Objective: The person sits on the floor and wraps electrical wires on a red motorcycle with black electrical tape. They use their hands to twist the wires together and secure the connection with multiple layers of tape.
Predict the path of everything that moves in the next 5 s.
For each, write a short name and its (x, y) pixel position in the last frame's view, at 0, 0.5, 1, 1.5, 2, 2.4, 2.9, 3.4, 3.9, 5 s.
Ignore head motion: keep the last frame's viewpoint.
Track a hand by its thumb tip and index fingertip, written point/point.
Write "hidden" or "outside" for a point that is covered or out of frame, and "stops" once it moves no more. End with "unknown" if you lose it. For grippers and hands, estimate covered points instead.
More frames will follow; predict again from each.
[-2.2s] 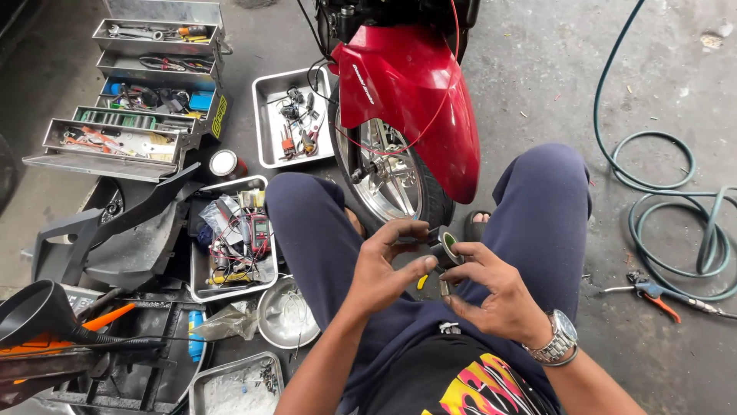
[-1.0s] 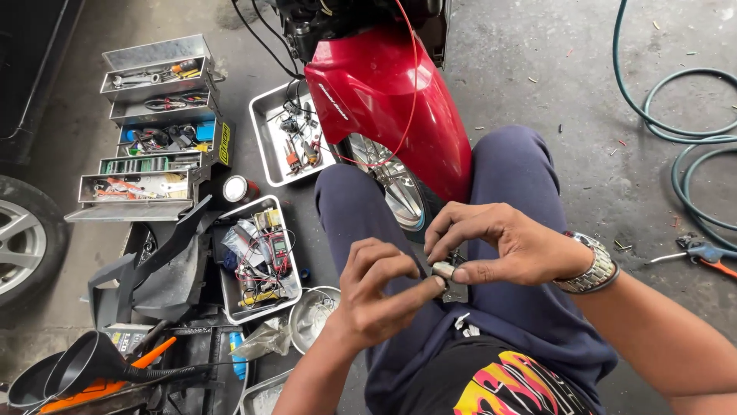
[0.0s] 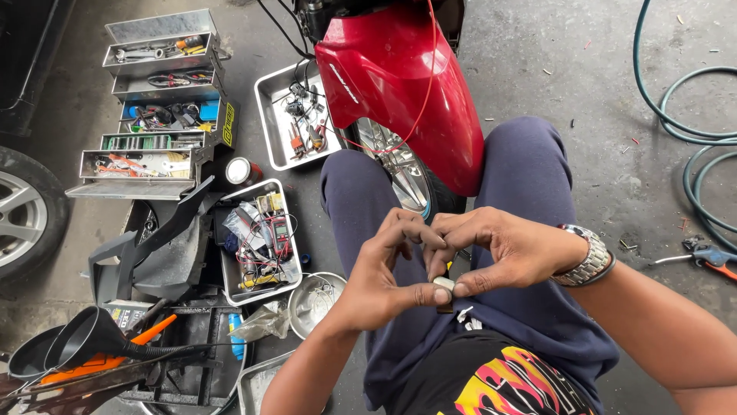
black electrical tape roll: hidden hidden (432, 262) (446, 241) (453, 240) (447, 242) (445, 242) (446, 238) (445, 236) (449, 231)
short wire with white connector: (443, 284) (450, 278) (428, 261) (410, 247) (414, 258) (419, 259) (417, 256) (414, 253) (417, 248) (421, 240)
left hand: (453, 296)/(442, 244) (455, 296)/(456, 264) (437, 276)/(437, 257) (422, 259)/(410, 244) (418, 263)/(407, 255) (423, 267)/(416, 253) (423, 261)/(417, 251) (423, 258)/(412, 250) (428, 254)/(416, 245) (427, 244)/(422, 235)
right hand: (448, 293)/(448, 284) (465, 289)/(469, 276) (459, 286)/(459, 228) (438, 273)/(447, 263) (444, 262)/(470, 257) (438, 262)/(465, 260) (447, 257)/(473, 258) (441, 254)/(472, 254) (435, 256)/(468, 251) (447, 249)/(469, 248)

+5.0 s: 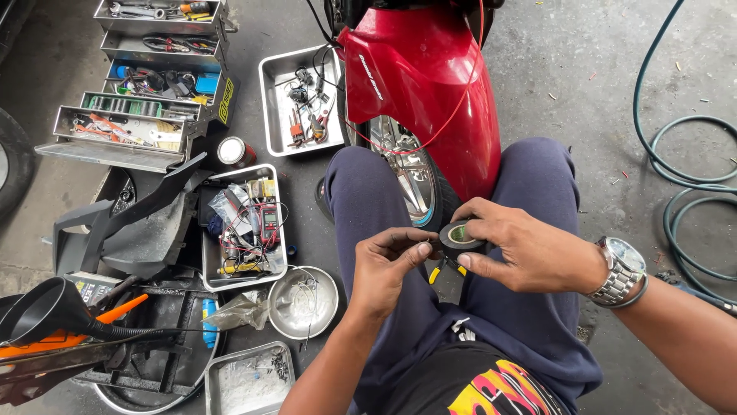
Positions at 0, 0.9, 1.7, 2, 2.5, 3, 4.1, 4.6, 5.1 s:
black electrical tape roll: (462, 236) (462, 229) (456, 232) (464, 224) (459, 226) (466, 222) (468, 226) (465, 227) (468, 220)
left hand: (435, 246)/(430, 238) (432, 246)/(421, 234) (434, 240)/(426, 228) (433, 242)/(427, 229) (436, 239)/(428, 228) (428, 237)/(428, 227) (434, 239)/(428, 229) (440, 236)/(435, 225) (432, 233)/(429, 222)
right hand: (459, 254)/(478, 255) (458, 250)/(478, 251) (451, 250)/(474, 251) (456, 242)/(478, 246) (451, 248)/(471, 242) (458, 241)/(476, 239) (464, 247)/(478, 246) (459, 248)/(483, 246) (462, 241)/(482, 240)

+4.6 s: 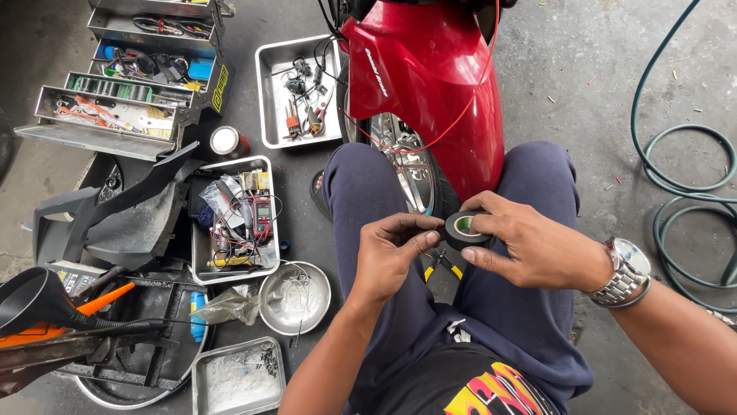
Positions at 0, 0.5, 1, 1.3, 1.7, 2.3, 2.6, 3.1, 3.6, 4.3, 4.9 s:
black electrical tape roll: (468, 228) (471, 221) (471, 223) (468, 225) (475, 218) (470, 224) (476, 219) (474, 221) (481, 217) (475, 221) (482, 215)
right hand: (461, 249)/(483, 248) (465, 241)/(483, 242) (463, 245)/(488, 244) (466, 251)/(483, 245) (469, 239)/(485, 239) (466, 246)/(481, 242) (466, 239)/(486, 237) (465, 243)/(487, 242) (475, 237)/(483, 235) (468, 243)/(488, 244) (472, 232)/(491, 234)

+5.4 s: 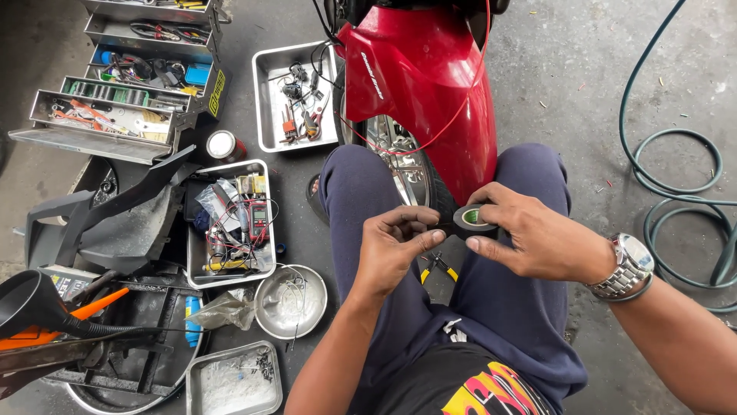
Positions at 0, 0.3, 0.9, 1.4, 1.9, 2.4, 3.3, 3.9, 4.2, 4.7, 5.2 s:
black electrical tape roll: (474, 219) (472, 223) (475, 219) (471, 218) (463, 224) (470, 216) (458, 219) (461, 216) (462, 217) (457, 223) (469, 210)
left hand: (443, 237)/(433, 219) (447, 238)/(439, 218) (434, 234)/(432, 220) (438, 231)/(436, 219) (441, 233)/(436, 218) (432, 230)/(426, 214) stops
right hand: (466, 240)/(490, 241) (466, 242)/(486, 243) (468, 237)/(481, 239) (463, 238)/(483, 239) (459, 246)/(476, 243) (464, 234)/(481, 234) (451, 243)/(468, 238) (454, 241)/(472, 235) (452, 240)/(474, 236) (450, 246)/(461, 239) (461, 233)/(476, 230)

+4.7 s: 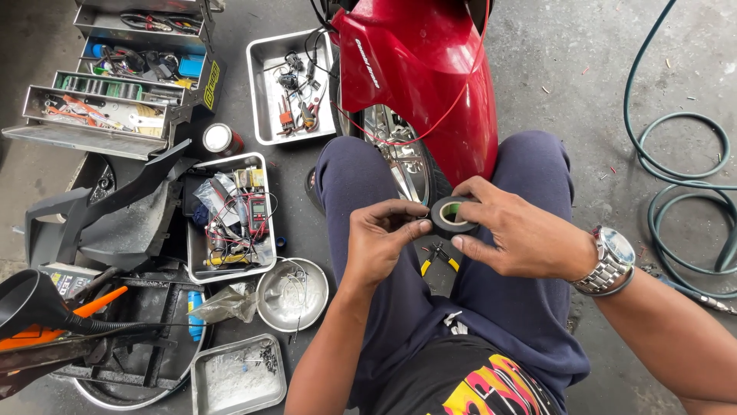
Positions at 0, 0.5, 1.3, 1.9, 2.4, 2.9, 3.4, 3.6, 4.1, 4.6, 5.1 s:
black electrical tape roll: (455, 216) (468, 202) (463, 209) (469, 204) (466, 207) (466, 202) (468, 200) (466, 200) (460, 202) (465, 191) (463, 203)
right hand: (448, 240)/(460, 232) (459, 226)/(475, 222) (450, 233)/(469, 225) (459, 229)/(476, 224) (455, 226)/(473, 220) (461, 226)/(478, 217) (456, 220)/(479, 219) (454, 220)/(476, 217) (447, 223)/(468, 216) (456, 213)/(476, 206) (455, 227)/(473, 221)

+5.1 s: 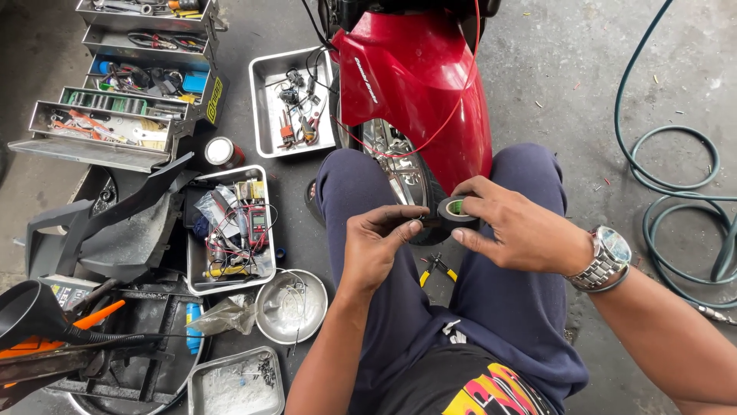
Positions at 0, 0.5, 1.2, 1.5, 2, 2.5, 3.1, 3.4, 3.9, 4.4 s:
black electrical tape roll: (458, 210) (456, 209) (453, 200) (456, 202) (452, 202) (448, 209) (457, 200) (456, 198) (452, 196) (446, 202)
right hand: (450, 233)/(468, 227) (446, 231)/(468, 226) (452, 222)/(465, 214) (447, 221)/(462, 216) (444, 224)/(461, 218) (437, 232)/(457, 225) (448, 224)/(466, 218) (447, 221)/(464, 215) (444, 220)/(457, 209) (439, 225)/(456, 213)

